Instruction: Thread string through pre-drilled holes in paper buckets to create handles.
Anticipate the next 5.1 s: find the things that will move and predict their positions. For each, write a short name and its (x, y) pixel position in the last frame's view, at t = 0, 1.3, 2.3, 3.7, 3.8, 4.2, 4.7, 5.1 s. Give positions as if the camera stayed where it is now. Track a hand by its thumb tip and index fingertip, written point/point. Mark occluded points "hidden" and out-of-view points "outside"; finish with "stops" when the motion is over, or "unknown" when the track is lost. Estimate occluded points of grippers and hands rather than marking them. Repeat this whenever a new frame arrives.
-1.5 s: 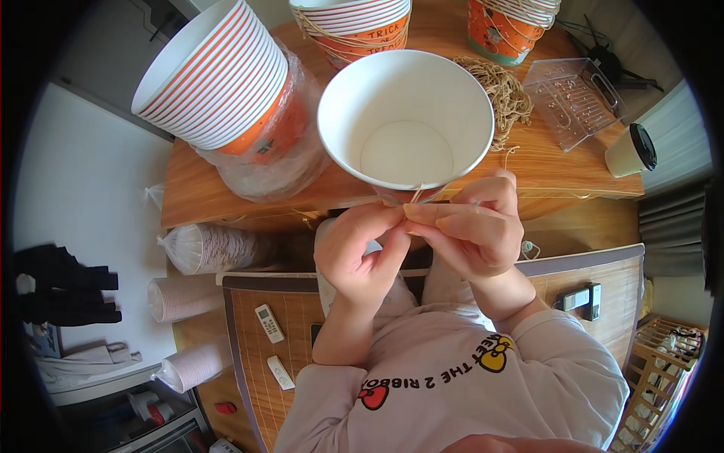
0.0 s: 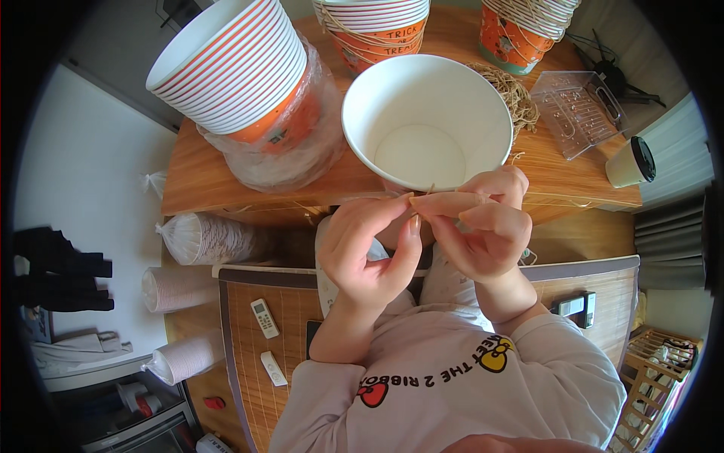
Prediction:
piece of twine string: (419, 206) (435, 212) (441, 214) (442, 223) (444, 225) (440, 243) (444, 256) (442, 262)
left hand: (408, 216)/(402, 205) (421, 220)/(417, 212) (433, 218)/(436, 202) (430, 230)/(433, 218) (437, 232)/(437, 219) (441, 223)/(440, 214) (427, 205)/(444, 218) (430, 233)/(439, 224)
right hand: (418, 211)/(463, 212) (435, 211)/(481, 229) (446, 217)/(476, 212) (444, 238)/(461, 218) (442, 239)/(459, 222) (436, 255)/(452, 242) (439, 274)/(433, 270) (440, 277)/(435, 274)

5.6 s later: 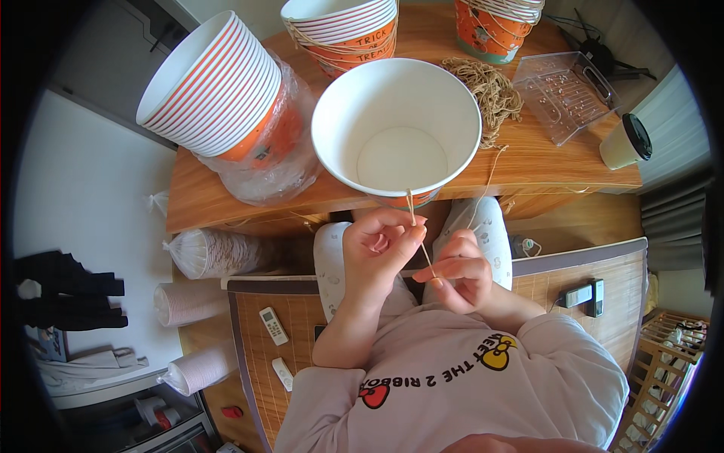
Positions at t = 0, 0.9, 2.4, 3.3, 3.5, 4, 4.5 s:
orange trick-or-treat paper bucket: (396, 130) (396, 130) (428, 215) (408, 167) (414, 158) (392, 169) (336, 144)
piece of twine string: (429, 263) (429, 270) (451, 319) (441, 269) (406, 255) (319, 231) (430, 223)
left hand: (418, 229)/(417, 218) (401, 206)/(412, 209) (445, 318)/(446, 311) (435, 267)/(430, 264) (405, 251)/(395, 254) (306, 233)/(323, 226) (316, 246)/(323, 253)
right hand: (431, 277)/(428, 275) (436, 284)/(438, 287) (505, 159)/(504, 148) (493, 121)/(474, 119) (514, 111)/(484, 104) (593, 84)/(591, 75) (511, 173)/(514, 164)

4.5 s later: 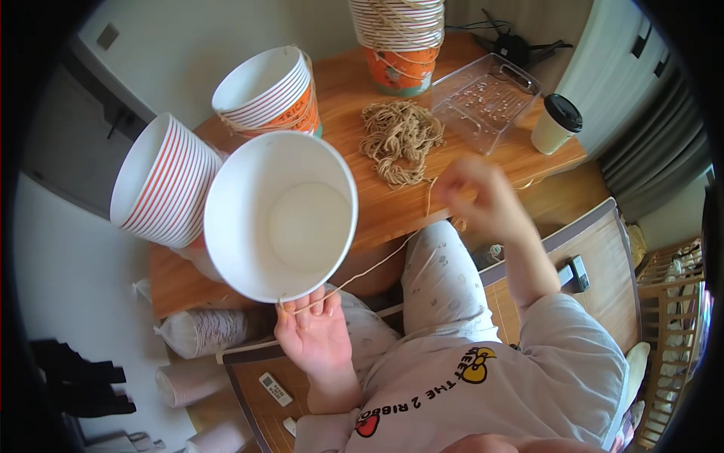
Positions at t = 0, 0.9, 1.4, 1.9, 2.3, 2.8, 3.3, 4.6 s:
orange trick-or-treat paper bucket: (282, 216) (394, 288) (380, 272) (338, 248) (351, 188) (355, 193) (346, 193) (343, 193)
piece of twine string: (373, 267) (386, 280) (396, 286) (357, 264) (371, 225) (369, 225) (375, 223) (395, 203)
left hand: (281, 310)/(289, 314) (309, 324)/(315, 325) (302, 309)/(319, 303) (272, 346)/(302, 338) (398, 326)/(401, 316) (404, 315)/(407, 302) (300, 288)/(314, 263) (389, 298)/(390, 291)
right hand: (443, 198)/(444, 189) (469, 209)/(461, 223) (492, 243)/(486, 244) (451, 290)/(444, 291) (392, 308)/(388, 300) (381, 300)/(371, 289) (386, 290)/(378, 288) (389, 304)/(421, 271)

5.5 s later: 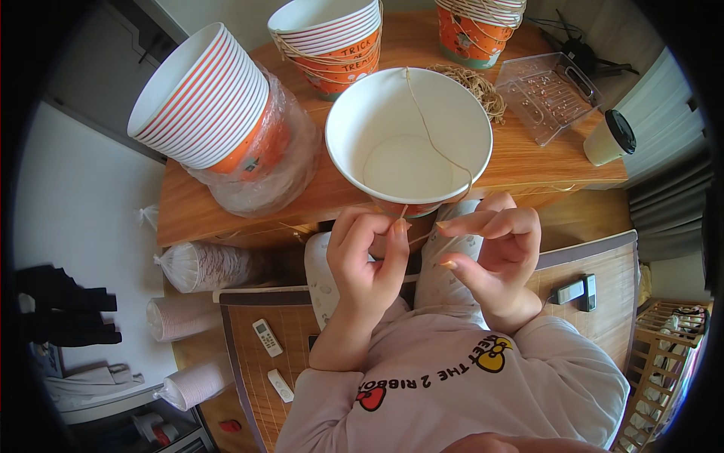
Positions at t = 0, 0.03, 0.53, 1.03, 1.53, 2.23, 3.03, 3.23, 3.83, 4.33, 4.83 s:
piece of twine string: (455, 164) (455, 164) (443, 154) (439, 151) (440, 155) (452, 166) (449, 166) (447, 167) (446, 167) (446, 164) (438, 163)
left hand: (398, 222)/(395, 231) (399, 221)/(394, 229) (406, 214)/(399, 218) (408, 212)/(400, 213) (406, 216)/(396, 208) (400, 221)/(407, 211) (407, 233)/(410, 218) (403, 231)/(405, 214) (405, 238)/(406, 217) (399, 227)/(392, 213) (397, 221)/(390, 212)
right hand: (436, 268)/(488, 234) (436, 267)/(487, 233) (443, 220)/(437, 194) (433, 214)/(412, 187) (427, 219)/(405, 191) (430, 267)/(435, 261) (421, 249)/(430, 246) (433, 242)/(446, 234) (421, 241)/(439, 233) (411, 234)/(429, 210) (416, 229)/(426, 204)

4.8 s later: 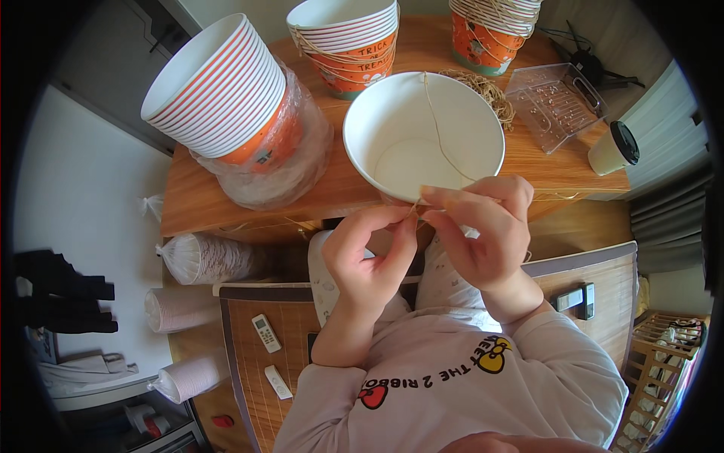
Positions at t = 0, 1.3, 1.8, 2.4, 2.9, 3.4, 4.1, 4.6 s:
right hand: (427, 227)/(440, 202) (429, 215)/(445, 221) (422, 224)/(446, 226) (439, 213)/(455, 227) (428, 225)/(436, 211) (436, 217)/(457, 219) (436, 219)/(463, 225) (434, 230)/(462, 223)

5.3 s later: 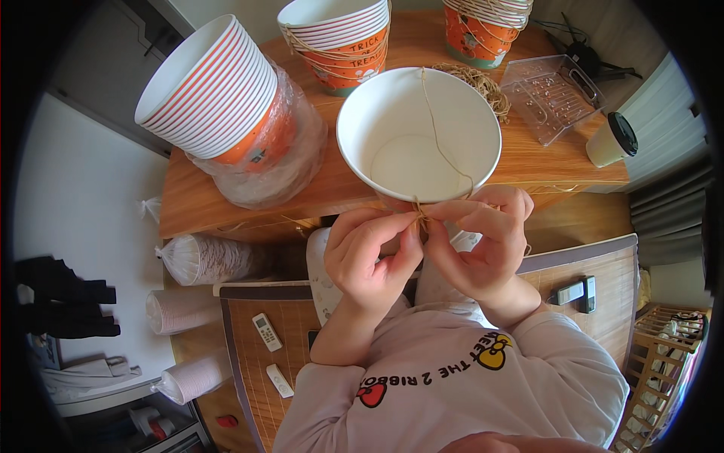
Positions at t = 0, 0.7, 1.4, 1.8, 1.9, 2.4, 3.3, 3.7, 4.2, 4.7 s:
left hand: (411, 221)/(407, 213) (413, 220)/(412, 214) (414, 219)/(415, 207) (418, 221)/(417, 211) (419, 221)/(417, 213) (412, 218)/(413, 209) (419, 225)/(414, 214) (416, 227)/(415, 213) (390, 218)/(403, 212) (388, 206)/(404, 225)
right hand: (434, 219)/(457, 215) (434, 223)/(464, 219) (433, 225)/(467, 218) (432, 222)/(463, 215) (432, 222)/(462, 215) (431, 228)/(456, 217) (442, 227)/(467, 224) (433, 236)/(449, 231) (435, 237)/(458, 225) (418, 218)/(453, 225)

